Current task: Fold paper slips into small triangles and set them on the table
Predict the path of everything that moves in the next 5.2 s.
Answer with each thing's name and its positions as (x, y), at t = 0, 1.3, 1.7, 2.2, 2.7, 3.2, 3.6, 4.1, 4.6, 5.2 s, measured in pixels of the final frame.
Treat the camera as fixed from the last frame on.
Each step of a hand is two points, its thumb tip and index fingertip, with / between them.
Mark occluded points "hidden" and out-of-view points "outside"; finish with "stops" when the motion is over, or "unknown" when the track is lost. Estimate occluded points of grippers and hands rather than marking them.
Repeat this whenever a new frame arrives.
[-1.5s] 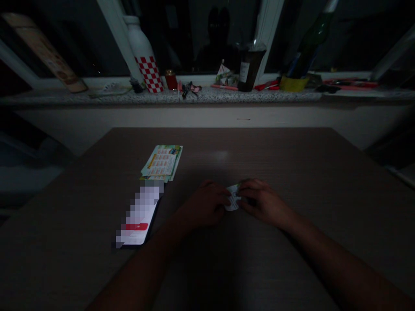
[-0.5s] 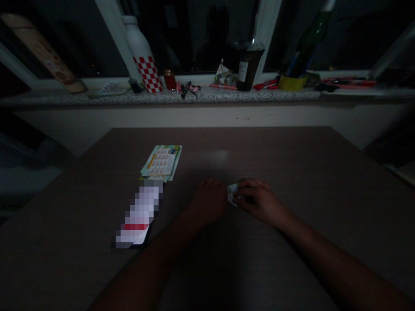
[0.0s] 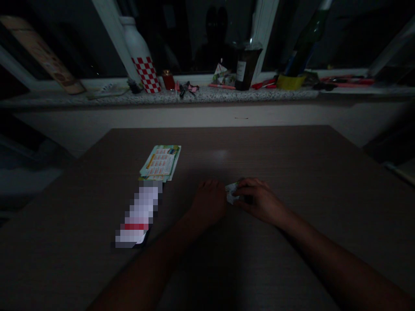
left hand: (224, 194)/(223, 194) (226, 193)/(222, 192) (226, 193)/(223, 192) (227, 194)/(220, 193) (230, 196)/(221, 194) (229, 194)/(220, 194) (232, 198)/(221, 194) (235, 202)/(221, 195) (235, 201)/(220, 194) (221, 197)/(216, 195)

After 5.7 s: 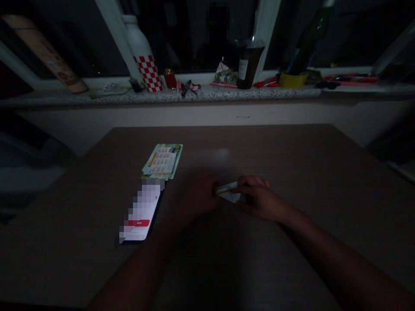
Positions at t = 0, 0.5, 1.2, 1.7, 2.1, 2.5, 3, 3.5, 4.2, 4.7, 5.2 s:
folded green-and-white printed paper slip: (230, 192) (234, 188) (237, 190) (239, 191) (240, 194) (239, 193) (247, 184) (239, 195) (235, 199) stops
left hand: (218, 196)/(220, 188) (229, 195)/(229, 194) (234, 197)/(233, 197) (237, 199)/(235, 201) (237, 199)/(234, 200) (230, 194)/(229, 195) (214, 182)/(212, 183) (227, 191)/(229, 189) (231, 210)/(233, 202) (231, 207)/(231, 204) (230, 208)/(226, 200)
right hand: (238, 205)/(229, 192) (240, 197)/(235, 196) (242, 199)/(242, 199) (242, 203)/(242, 205) unknown

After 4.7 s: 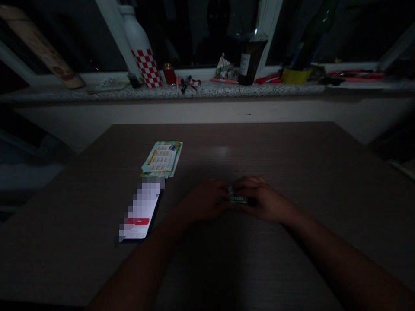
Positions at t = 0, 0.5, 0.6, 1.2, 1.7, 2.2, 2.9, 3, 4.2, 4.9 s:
folded green-and-white printed paper slip: (236, 198) (234, 198) (232, 195) (232, 195) (236, 198) (236, 188) (237, 198) (236, 199) (231, 197) (231, 197)
left hand: (232, 206)/(232, 203) (231, 207)/(227, 199) (231, 204)/(227, 195) (231, 204)/(230, 191) (232, 192)/(228, 193) (228, 185)/(224, 190) (229, 193)/(229, 192) (227, 194)/(227, 193) (227, 201)/(225, 201) (221, 202)/(221, 203)
right hand: (238, 208)/(232, 199) (238, 208)/(232, 198) (237, 203)/(231, 193) (237, 195)/(230, 184) (239, 193)/(235, 191) (244, 194)/(239, 193) (239, 192)/(234, 186) (238, 198)/(231, 192) (237, 202)/(231, 199) (240, 205)/(233, 201)

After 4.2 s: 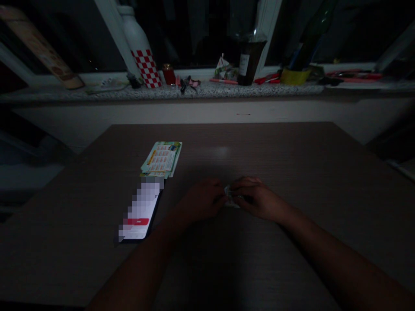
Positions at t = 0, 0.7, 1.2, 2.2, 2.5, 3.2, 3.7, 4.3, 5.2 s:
right hand: (236, 202)/(230, 199) (239, 205)/(233, 201) (234, 199)/(229, 196) (233, 198)/(228, 195) (231, 198)/(228, 194) (231, 199)/(228, 194) (240, 200)/(231, 192) stops

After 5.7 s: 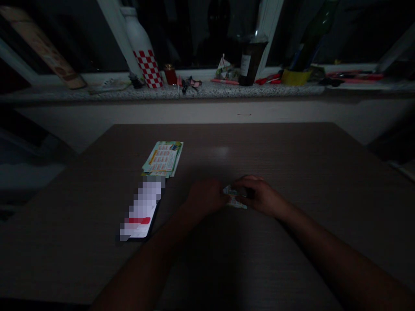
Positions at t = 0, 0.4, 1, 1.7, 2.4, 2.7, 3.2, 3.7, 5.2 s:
folded green-and-white printed paper slip: (233, 197) (231, 197) (230, 197) (234, 189) stops
left hand: (230, 197)/(221, 197) (219, 197)/(212, 196) (213, 197)/(211, 195) (230, 195)/(228, 198) (236, 194)/(233, 197) (237, 195)/(235, 195) (236, 194)/(235, 196) (237, 194)/(233, 196) (234, 196)/(230, 196)
right hand: (238, 198)/(231, 189) (238, 198)/(231, 189) (239, 198)/(230, 186) (240, 196)/(234, 178) (240, 196)/(237, 179) (240, 196)/(238, 181) (242, 195)/(240, 181) (241, 196)/(239, 181) (239, 194)/(236, 181)

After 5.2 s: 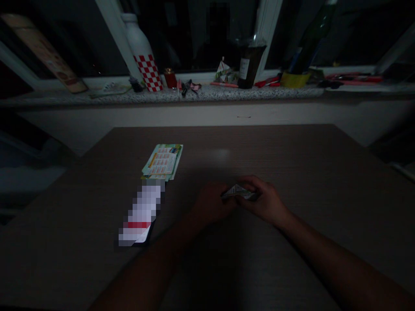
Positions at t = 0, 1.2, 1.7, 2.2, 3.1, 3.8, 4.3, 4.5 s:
folded green-and-white printed paper slip: (237, 192) (240, 192) (239, 191) (242, 190) (247, 186) stops
left hand: (234, 200)/(230, 199) (224, 200)/(236, 197) (236, 200)/(236, 190) (231, 200)/(235, 184) (230, 189)/(229, 184) (235, 189)/(232, 191) (233, 187)/(234, 190) (232, 185)/(231, 192)
right hand: (239, 198)/(236, 184) (243, 197)/(244, 185) (239, 199)/(239, 183) (243, 196)/(244, 182) (245, 191)/(248, 179) stops

